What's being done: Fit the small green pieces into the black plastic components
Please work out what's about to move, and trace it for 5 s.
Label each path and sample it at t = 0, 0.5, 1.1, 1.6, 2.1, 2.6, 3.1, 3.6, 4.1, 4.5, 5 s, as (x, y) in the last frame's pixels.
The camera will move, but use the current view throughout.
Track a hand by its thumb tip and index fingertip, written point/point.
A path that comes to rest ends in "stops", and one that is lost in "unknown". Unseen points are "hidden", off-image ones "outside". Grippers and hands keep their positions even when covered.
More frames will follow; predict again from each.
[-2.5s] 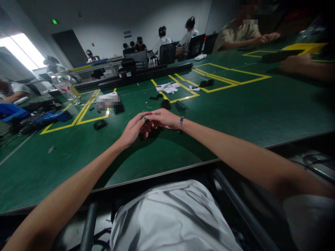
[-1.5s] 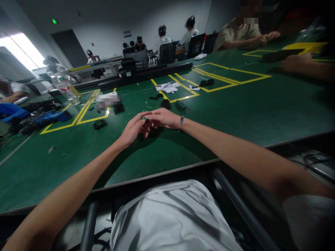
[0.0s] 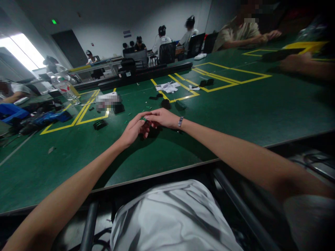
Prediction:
right hand: (145, 118)/(144, 121) (145, 118)/(144, 121) (146, 119)/(144, 121) (145, 119)/(144, 121) (146, 120)/(144, 121) (145, 120)/(145, 121) (146, 120)/(143, 120) (146, 120)/(143, 121) (146, 121)/(145, 123) (146, 122)/(148, 125) (146, 123)/(149, 126)

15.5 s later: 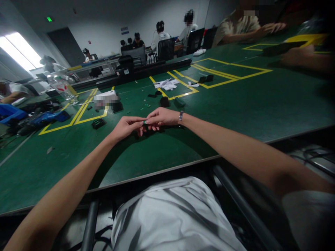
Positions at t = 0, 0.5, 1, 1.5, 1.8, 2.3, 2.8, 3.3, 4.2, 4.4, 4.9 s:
left hand: (144, 124)/(149, 119) (144, 125)/(149, 119) (143, 125)/(149, 119) (143, 122)/(148, 118) (143, 121)/(148, 118) (143, 120)/(148, 117) (142, 121)/(147, 116) (140, 119)/(146, 115) (138, 119)/(145, 116) (138, 119)/(145, 116) (138, 122)/(145, 118)
right hand: (146, 123)/(146, 127) (146, 124)/(147, 127) (146, 124)/(146, 126) (146, 123)/(145, 125) (145, 123)/(145, 125) (145, 122)/(146, 124) (145, 121)/(145, 122) (146, 118)/(145, 119) (144, 119)/(142, 120) (143, 119)/(142, 121) (143, 121)/(143, 123)

